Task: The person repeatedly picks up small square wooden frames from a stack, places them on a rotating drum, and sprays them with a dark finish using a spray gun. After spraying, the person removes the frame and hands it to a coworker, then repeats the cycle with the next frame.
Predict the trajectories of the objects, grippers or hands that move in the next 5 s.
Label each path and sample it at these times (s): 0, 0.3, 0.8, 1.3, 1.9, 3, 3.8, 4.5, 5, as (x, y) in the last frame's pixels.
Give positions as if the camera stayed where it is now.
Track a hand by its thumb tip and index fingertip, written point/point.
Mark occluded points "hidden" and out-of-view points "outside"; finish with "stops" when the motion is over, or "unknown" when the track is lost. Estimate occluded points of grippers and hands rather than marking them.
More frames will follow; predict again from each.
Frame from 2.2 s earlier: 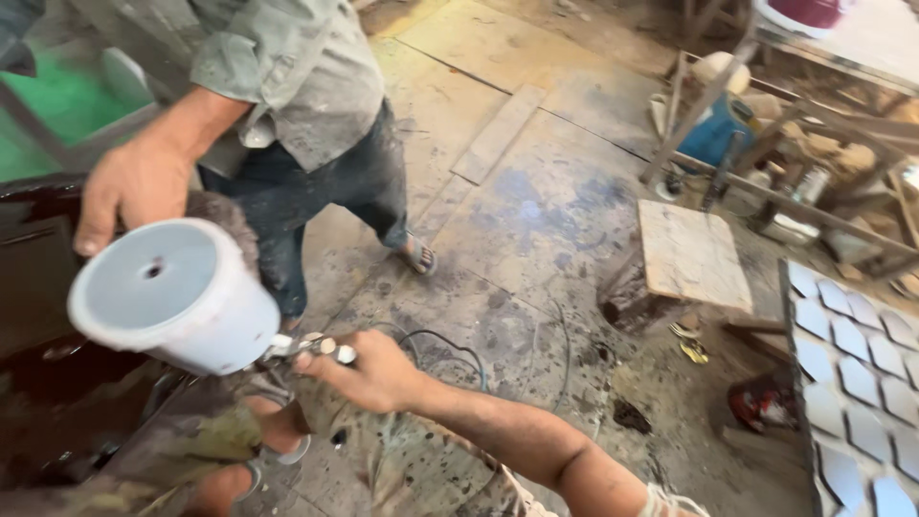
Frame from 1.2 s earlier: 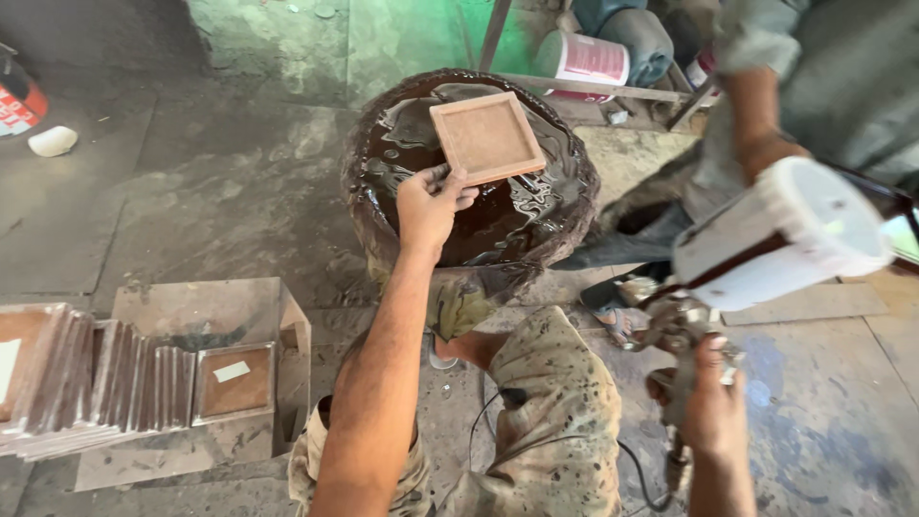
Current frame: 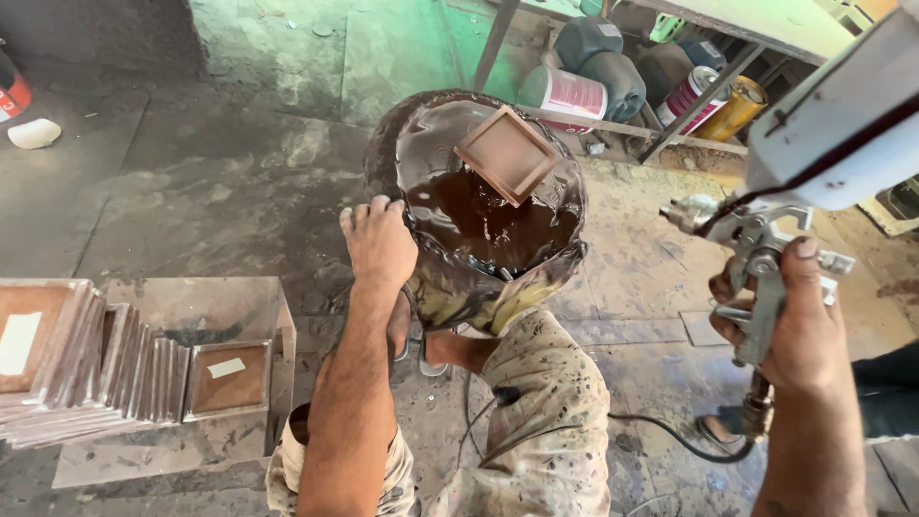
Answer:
spray gun with white cup: (790, 194) (822, 209) (893, 285) (904, 267) (895, 205) (826, 104) outside (716, 218) (626, 291)
round paint-coated rotating drum: (477, 198) (484, 199) (491, 181) (488, 176) (477, 168) (467, 179) (471, 184) (478, 183) (480, 178)
small square wooden frame: (508, 154) (518, 154) (528, 145) (525, 133) (514, 114) (482, 126) (477, 138) (485, 138) (488, 132)
left hand: (399, 224)/(400, 204) (430, 240)/(429, 235) (445, 259)/(454, 213) (484, 284)/(492, 248) (460, 275)/(479, 217) (496, 311)/(516, 262) (520, 310)/(538, 267) (502, 275)/(505, 246) (267, 371)/(252, 364)
right hand: (814, 239)/(748, 237) (831, 252)/(773, 258) (915, 335)/(830, 329) (918, 313)/(847, 305) (914, 258)/(837, 263) (843, 153)/(775, 175) outside/(860, 276) (721, 266)/(694, 274) (638, 341)/(635, 350)

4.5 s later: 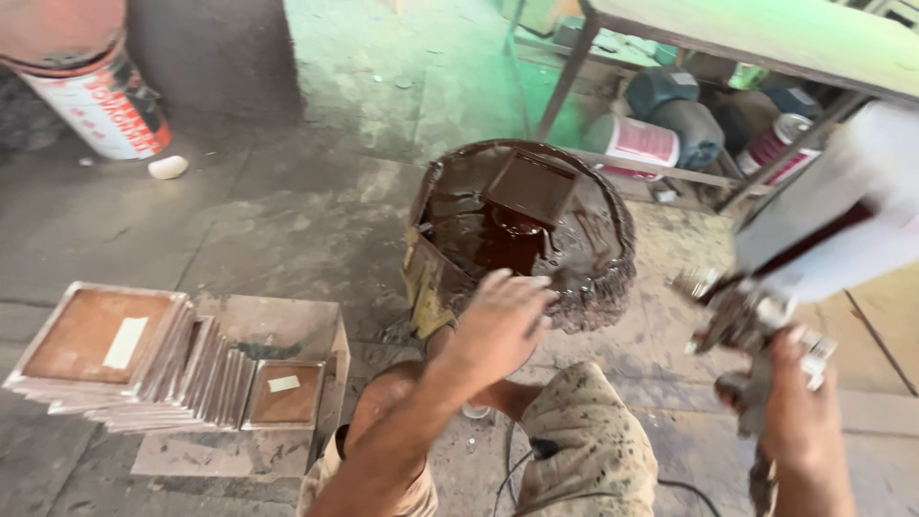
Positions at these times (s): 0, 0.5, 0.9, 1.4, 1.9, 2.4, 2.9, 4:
spray gun with white cup: (783, 280) (685, 351) (690, 350) (698, 347) (697, 360) (695, 352) (692, 349) (685, 345)
small square wooden frame: (284, 393) (291, 388) (296, 380) (368, 169) (435, 170) (436, 155) (452, 147) (458, 145)
left hand: (540, 323)/(544, 294) (313, 396)/(301, 388) (329, 387)/(314, 370) (327, 166)/(318, 158) (410, 198)/(396, 178) (425, 201)/(405, 176) (437, 200)/(425, 177) (442, 197)/(430, 177)
right hand: (788, 335)/(757, 340) (696, 409)/(694, 418) unknown

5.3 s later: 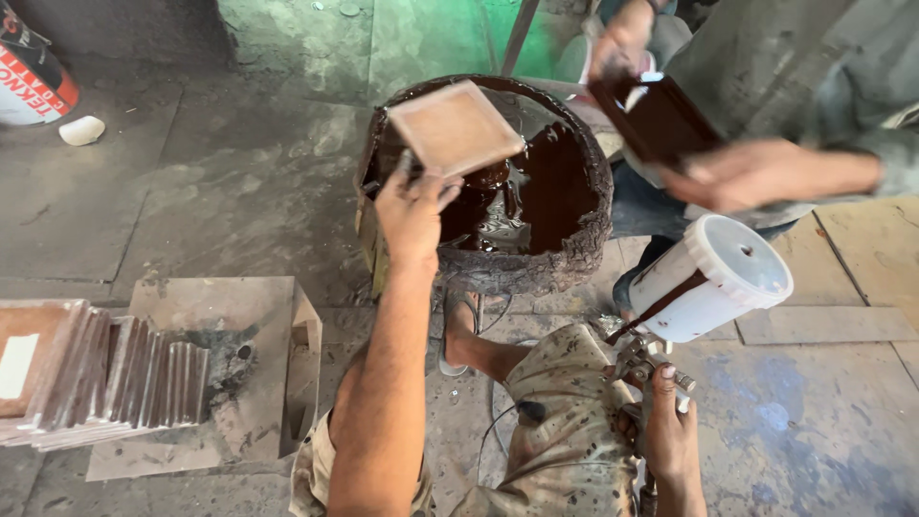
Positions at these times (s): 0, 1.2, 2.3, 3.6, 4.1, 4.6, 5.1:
spray gun with white cup: (668, 316) outside outside outside outside outside outside
round paint-coated rotating drum: (485, 184) (482, 192) (491, 205) (501, 181) (505, 179) (497, 174) (488, 175)
small square wooden frame: (455, 131) (506, 140) (536, 154) (552, 122) (542, 114) (531, 109) (505, 109)
left hand: (435, 172)/(416, 153) (551, 352)/(552, 304) (402, 250)/(402, 232) (511, 316)/(534, 285) (456, 280)/(463, 230) (513, 312)/(520, 258) (497, 317)/(529, 268)
right hand: (667, 366)/(632, 373) outside outside/(900, 298) outside/(917, 396) outside/(901, 242) outside/(875, 183) outside/(859, 178)

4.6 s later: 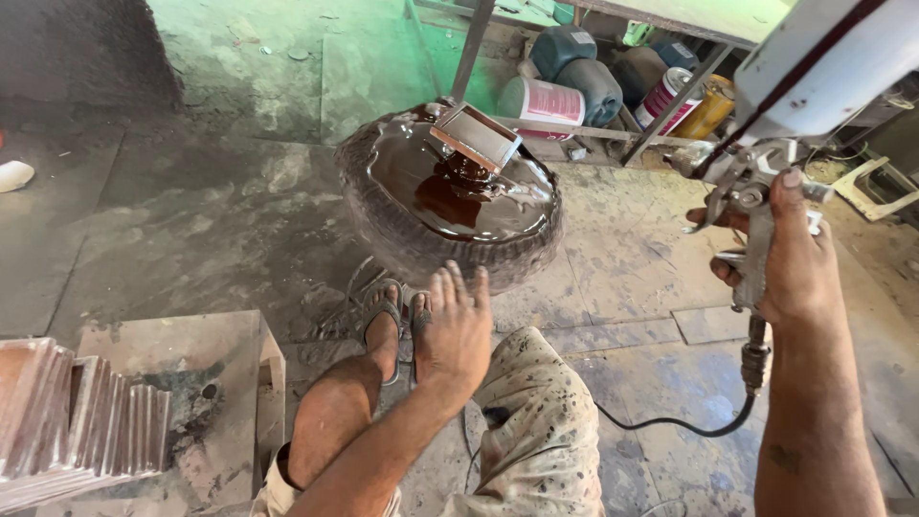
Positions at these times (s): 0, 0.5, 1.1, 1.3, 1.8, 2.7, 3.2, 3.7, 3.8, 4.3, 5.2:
spray gun with white cup: (775, 132) (745, 106) (852, 170) (845, 175) (654, 230) (552, 246) (545, 258) (550, 261) (556, 256) (495, 299) (520, 333)
small square wooden frame: (475, 138) (453, 139) (442, 145) stops
small square wooden frame: (9, 395) (9, 395) (9, 395) (9, 395) (9, 395) (9, 354) (302, 162) (273, 197) (263, 200) (302, 211) (271, 202)
left hand: (475, 314)/(478, 265) (461, 320)/(486, 273) (495, 328)/(510, 282) (497, 326)/(511, 284) (491, 303)/(495, 267) (76, 352)/(34, 339) (245, 187)/(243, 189) (249, 240)/(270, 218) (246, 243)/(267, 218) (297, 262)/(311, 235) (282, 244)/(269, 252)
right hand: (795, 173)/(730, 179) (769, 154)/(718, 175) (886, 220)/(806, 234) (885, 220)/(803, 242) (661, 268)/(636, 283) (559, 288)/(557, 319) (555, 292)/(561, 328) (558, 295)/(557, 328) (563, 295)/(556, 321) (511, 341)/(499, 352) (525, 370)/(515, 372)

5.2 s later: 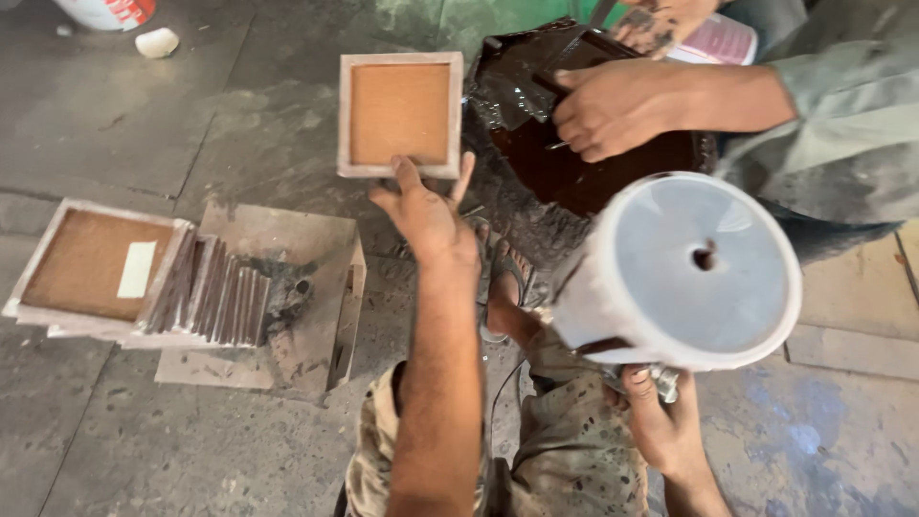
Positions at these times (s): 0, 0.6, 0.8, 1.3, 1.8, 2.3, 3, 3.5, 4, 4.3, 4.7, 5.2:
spray gun with white cup: (639, 323) (758, 345) (804, 364) outside outside outside outside outside outside outside outside outside
round paint-coated rotating drum: (582, 144) (582, 144) (582, 144) (578, 152) (566, 156) (564, 158) (572, 171) (574, 178) (583, 180) (589, 173) (586, 160) (590, 152)
small square wooden frame: (401, 115) (568, 61) (596, 76) (598, 79) (592, 78) (584, 95) (604, 121) (613, 120) (630, 126) (648, 120) (653, 110) (648, 103)
left hand: (400, 163)/(382, 168) (536, 97)/(507, 65) (558, 87)/(545, 67) (494, 148)/(480, 140) (516, 212)/(496, 185) (554, 289)/(549, 249) (479, 173)/(474, 145) (465, 208)/(460, 154) (511, 251)/(505, 218) (549, 295)/(558, 252) (561, 290)/(578, 243) (569, 291)/(585, 239)
right hand: (637, 368)/(619, 363) (751, 403)/(713, 411) (795, 418)/(751, 424) outside outside outside outside outside outside outside outside outside

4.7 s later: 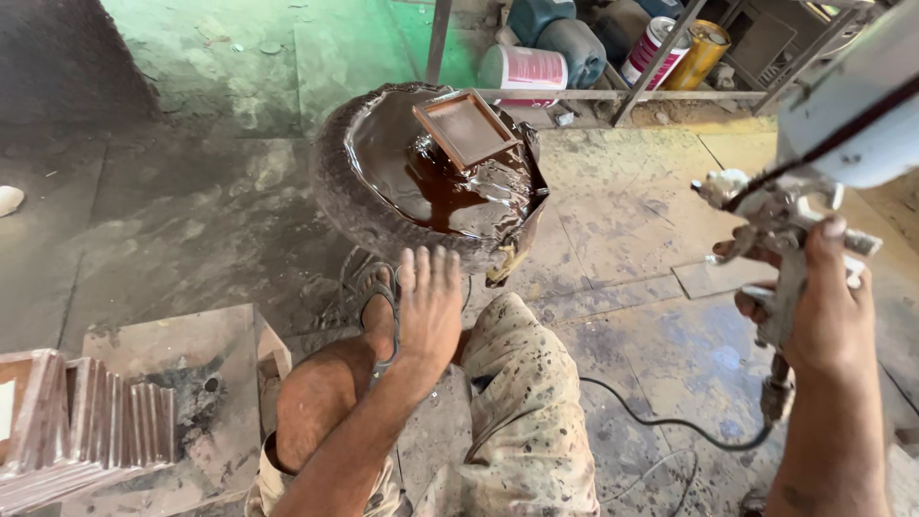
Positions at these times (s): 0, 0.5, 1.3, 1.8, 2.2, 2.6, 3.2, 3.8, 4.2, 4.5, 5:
spray gun with white cup: (818, 175) (762, 116) (784, 83) (805, 80) (709, 70) (587, 151) (528, 196) (543, 188) (542, 187) (539, 190) (533, 194)
small square wooden frame: (467, 128) (465, 125) (440, 104) (427, 105) (426, 106) (422, 109) (426, 100) stops
small square wooden frame: (11, 405) (11, 405) (11, 405) (11, 405) (11, 405) (11, 405) (11, 405) (122, 252) (300, 112) (313, 117) (288, 127)
left hand: (447, 290)/(446, 246) (456, 290)/(452, 242) (465, 295)/(477, 242) (463, 292)/(485, 243) (481, 285)/(495, 241) (474, 276)/(478, 234) (183, 333)/(135, 306) (99, 268)/(66, 274) (270, 143)/(269, 147) (302, 169)/(298, 159) (290, 179)/(273, 166)
right hand: (833, 221)/(764, 223) (784, 153)/(720, 166) (805, 123)/(749, 141) (829, 123)/(766, 144) (730, 104)/(678, 126) (591, 189)/(570, 210) (537, 223)/(537, 238) (550, 223)/(551, 263) (549, 224)/(553, 265) (547, 224)/(548, 260) (539, 229)/(534, 256)

